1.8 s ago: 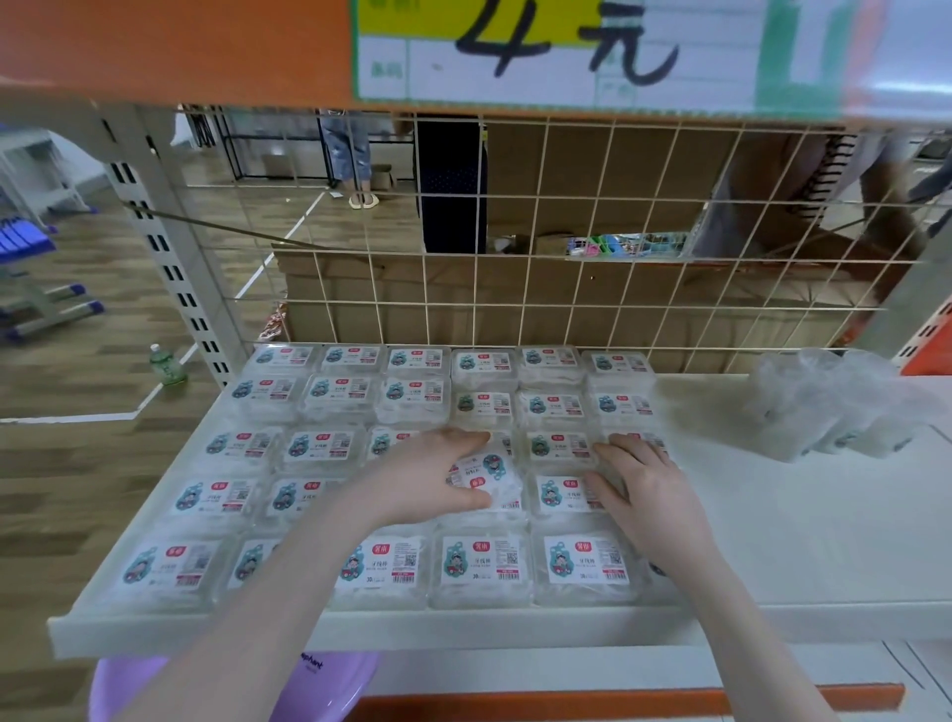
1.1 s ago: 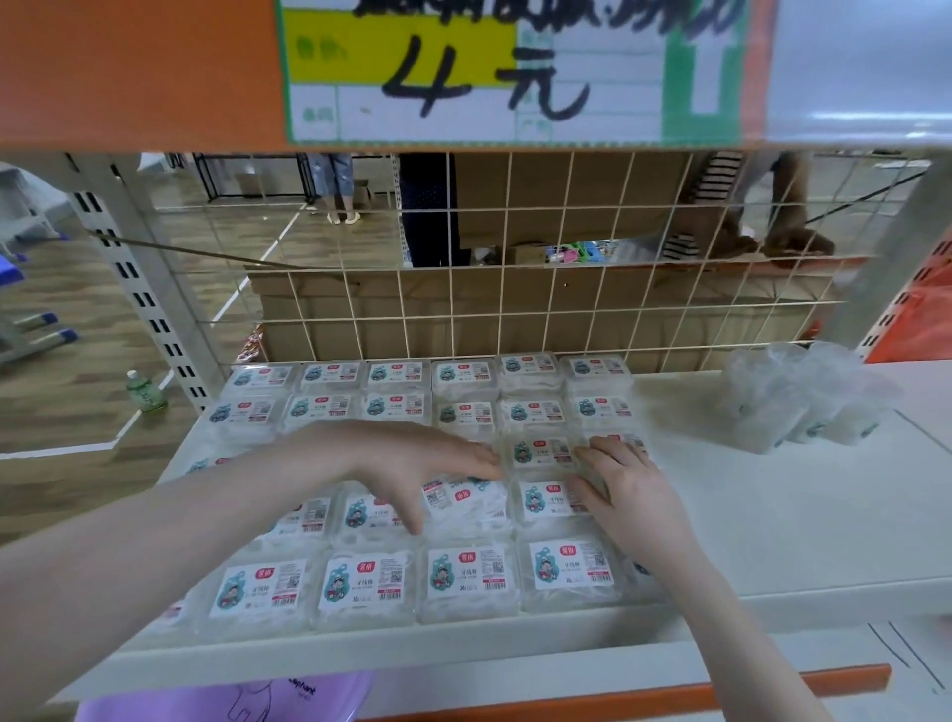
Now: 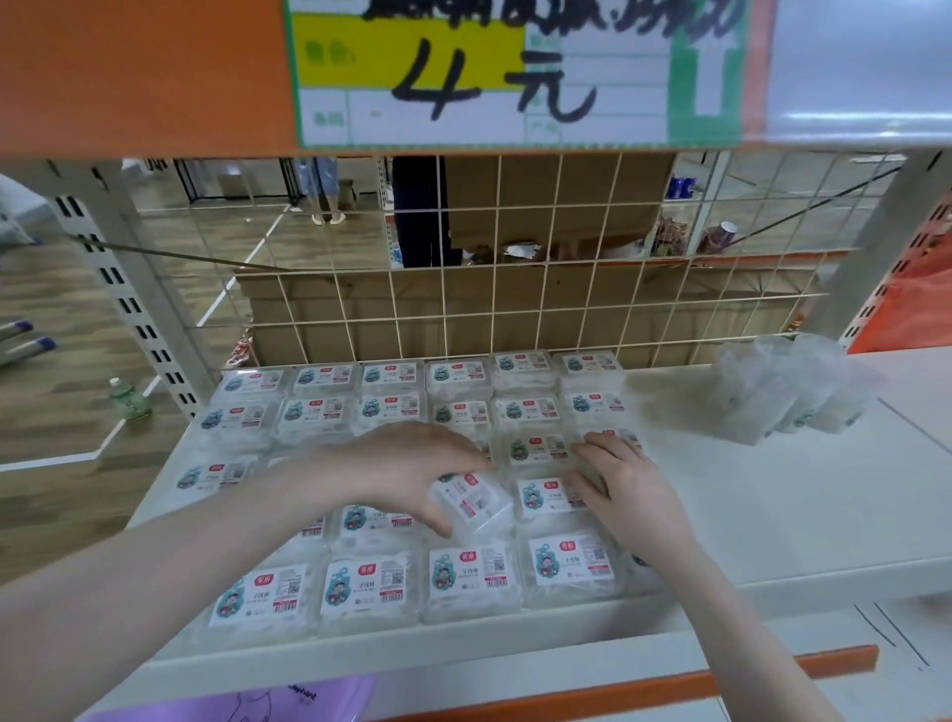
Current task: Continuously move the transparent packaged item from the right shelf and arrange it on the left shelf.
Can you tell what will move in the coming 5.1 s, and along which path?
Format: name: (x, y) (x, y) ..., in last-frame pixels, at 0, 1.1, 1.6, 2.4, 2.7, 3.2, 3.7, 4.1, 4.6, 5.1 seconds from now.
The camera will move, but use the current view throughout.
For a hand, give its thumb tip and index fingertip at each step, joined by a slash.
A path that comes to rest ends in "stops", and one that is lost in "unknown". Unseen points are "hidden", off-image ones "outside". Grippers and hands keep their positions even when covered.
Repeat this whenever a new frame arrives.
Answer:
clear plastic labeled box: (470, 500) (458, 404) stops
left hand: (461, 524)/(500, 451) (486, 417)/(470, 400) (513, 447)/(499, 402) outside outside outside outside outside outside outside
right hand: (572, 480)/(576, 456) (566, 466)/(565, 445) (676, 525)/(694, 509) outside outside outside outside outside outside outside

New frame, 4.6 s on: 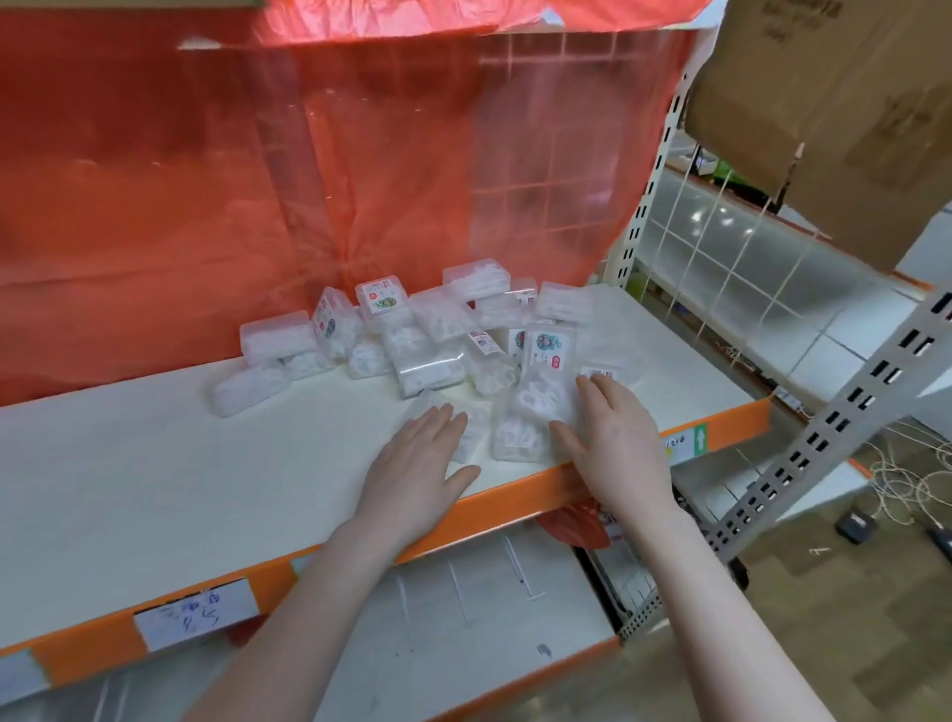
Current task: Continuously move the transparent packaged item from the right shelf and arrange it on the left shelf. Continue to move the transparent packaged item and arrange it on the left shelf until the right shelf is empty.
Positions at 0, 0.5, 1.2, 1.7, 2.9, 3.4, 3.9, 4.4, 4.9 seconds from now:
clear plastic labeled box: (461, 430) (448, 447) (420, 448) (200, 490) outside outside outside outside outside
clear plastic labeled box: (544, 399) (542, 408) (531, 410) (311, 469) outside outside outside outside outside
left hand: (479, 454)/(466, 395) (461, 476)/(469, 399) (433, 473)/(433, 405) (196, 538)/(193, 440) outside outside outside outside outside
right hand: (560, 426)/(585, 390) (547, 433)/(570, 400) (532, 429)/(551, 387) (318, 497)/(338, 421) outside outside outside outside outside

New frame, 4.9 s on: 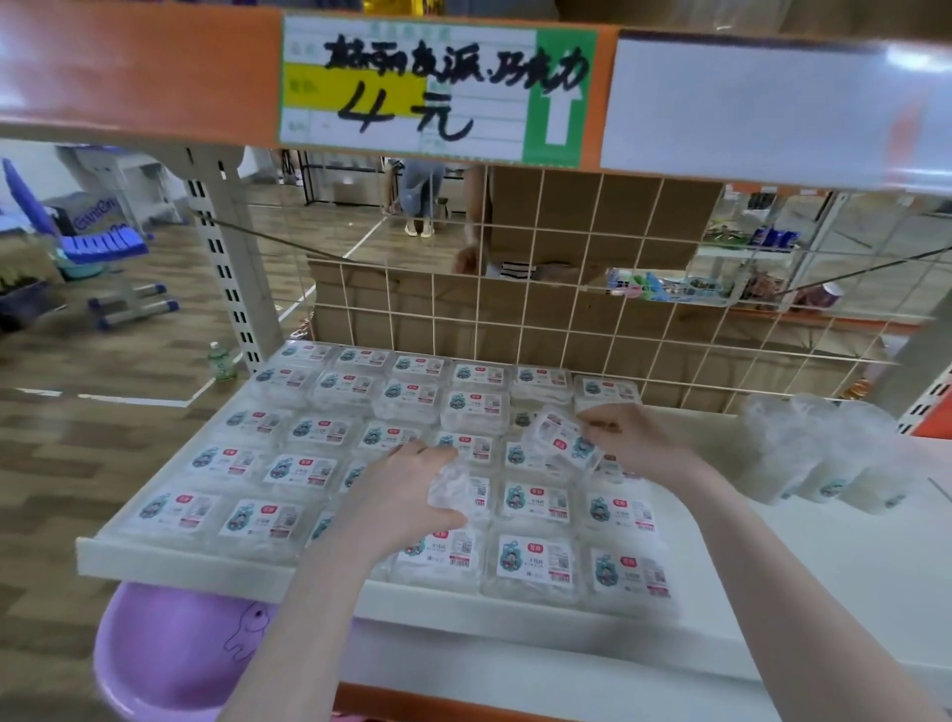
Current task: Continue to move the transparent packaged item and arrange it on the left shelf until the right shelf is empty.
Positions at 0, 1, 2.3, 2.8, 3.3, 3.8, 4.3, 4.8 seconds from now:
clear plastic labeled box: (449, 490) (444, 499) (443, 500) (438, 496) (507, 487) (623, 504) (631, 512) (606, 492)
clear plastic labeled box: (562, 442) (539, 460) (537, 416) (536, 410) (545, 412) stops
left hand: (470, 508)/(461, 434) (464, 522)/(455, 445) (465, 519)/(459, 445) (456, 520)/(458, 445) (526, 512)/(523, 440) (636, 526)/(624, 454) (640, 522)/(628, 477) (612, 453)/(613, 435)
right hand: (579, 425)/(566, 418) (563, 496)/(523, 426) (531, 427)/(549, 403) (532, 422)/(550, 391) (629, 466)/(641, 440) (735, 525)/(734, 505) (733, 531)/(735, 510) (738, 537)/(738, 518)

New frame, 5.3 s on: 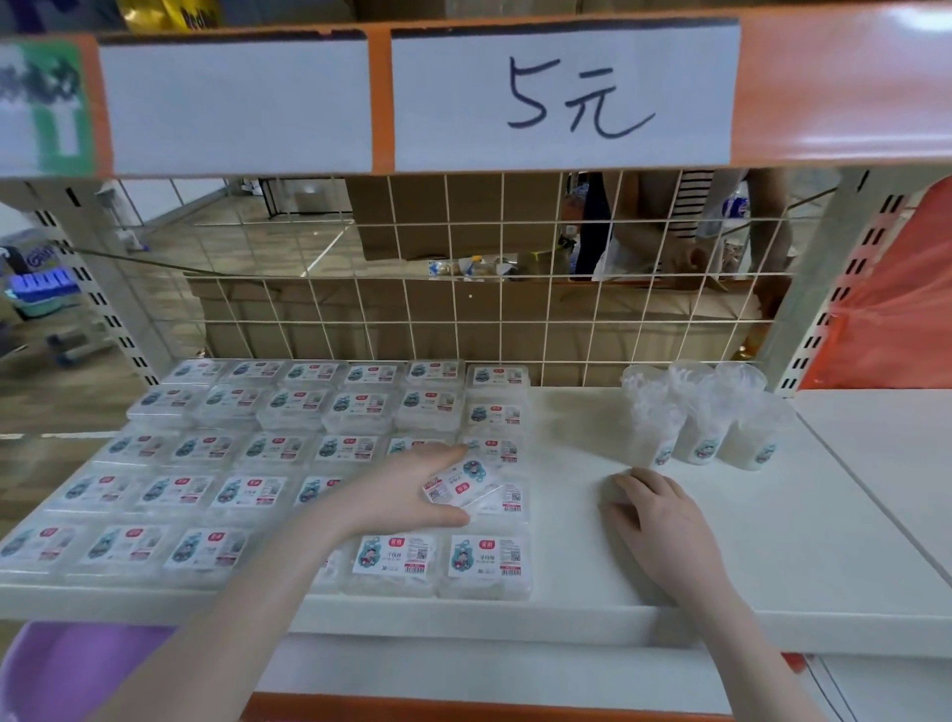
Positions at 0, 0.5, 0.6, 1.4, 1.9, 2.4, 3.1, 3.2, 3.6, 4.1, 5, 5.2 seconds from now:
clear plastic labeled box: (463, 482) (460, 490) (463, 487) (482, 491) (499, 408) (501, 403) (493, 407) (493, 407) (493, 407) hidden hidden hidden
left hand: (470, 515)/(474, 437) (438, 524)/(499, 452) (454, 528)/(496, 444) (492, 514)/(507, 450) (533, 431)/(502, 409) (534, 409)/(498, 393) (532, 428)/(511, 397) (532, 449)/(513, 406) (641, 519)/(630, 456) outside outside outside
right hand: (614, 509)/(619, 486) (613, 507)/(619, 485) (616, 509)/(619, 485) (616, 511)/(618, 488) (614, 503)/(615, 482) (613, 500)/(612, 483) (699, 566)/(712, 540) (728, 587)/(751, 562) (896, 675)/(937, 651) outside outside outside

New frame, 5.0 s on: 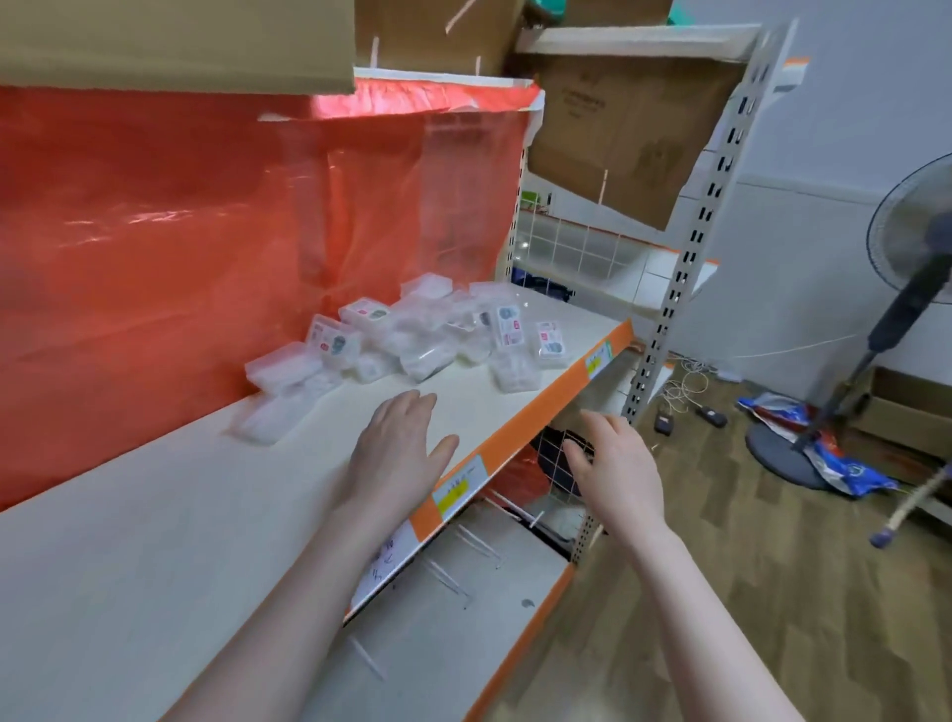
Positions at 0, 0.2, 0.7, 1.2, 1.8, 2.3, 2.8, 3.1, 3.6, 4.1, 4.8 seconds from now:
clear plastic labeled box: (516, 372) (516, 372) (516, 372) (504, 374) (497, 377) (496, 378) (458, 398) (372, 479) outside hidden hidden
clear plastic labeled box: (549, 344) (549, 344) (549, 344) (547, 346) (550, 346) (548, 349) (531, 353) (470, 399) outside hidden hidden
left hand: (452, 427)/(431, 384) (493, 392)/(473, 357) (543, 358)/(510, 337) (513, 375)/(493, 349) (510, 381)/(480, 361) (513, 382)/(488, 371) (484, 396)/(438, 365) (407, 485)/(350, 447) outside unknown
right hand: (571, 436)/(583, 406) (586, 393)/(592, 375) (576, 343)/(559, 320) (558, 351)/(544, 330) (560, 365)/(528, 328) (563, 356)/(529, 329) (542, 366)/(515, 335) (484, 417)/(452, 375) outside unknown

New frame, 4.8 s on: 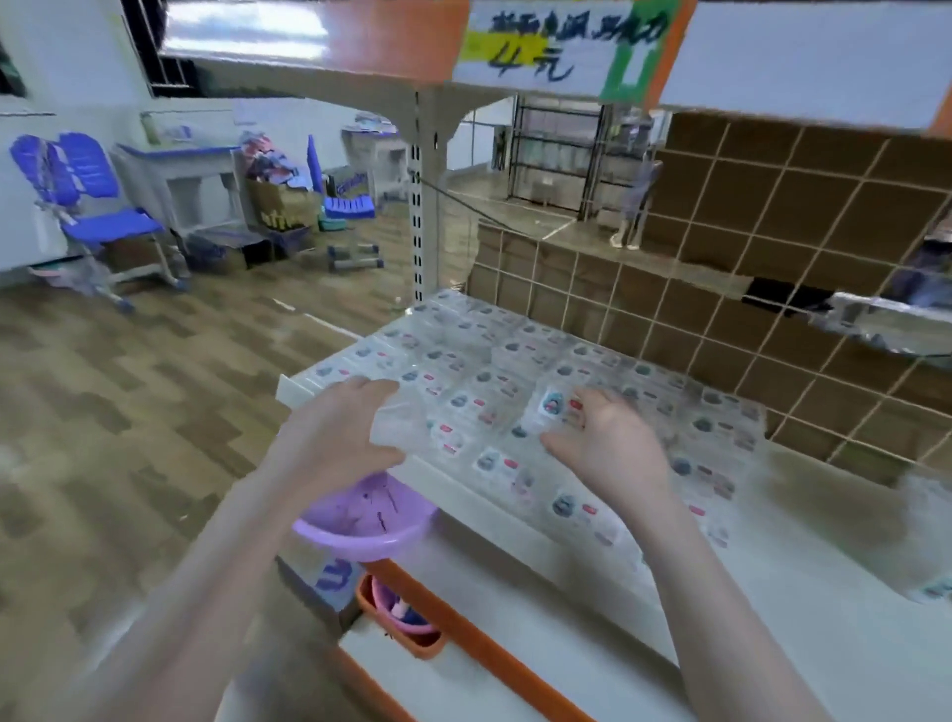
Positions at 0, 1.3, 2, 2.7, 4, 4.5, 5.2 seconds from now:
clear plastic labeled box: (400, 421) (322, 325) (423, 363) (443, 385) (434, 395) (426, 389) (437, 393)
clear plastic labeled box: (559, 408) (401, 323) stops
left hand: (401, 445)/(396, 372) (317, 337)/(333, 296) (414, 375)/(440, 332) (446, 385)/(464, 372) (408, 403)/(471, 381) (423, 412)/(447, 365) (424, 409)/(473, 376)
right hand: (549, 428)/(569, 401) (387, 331)/(413, 312) (514, 406)/(541, 390) (528, 429)/(547, 417) stops

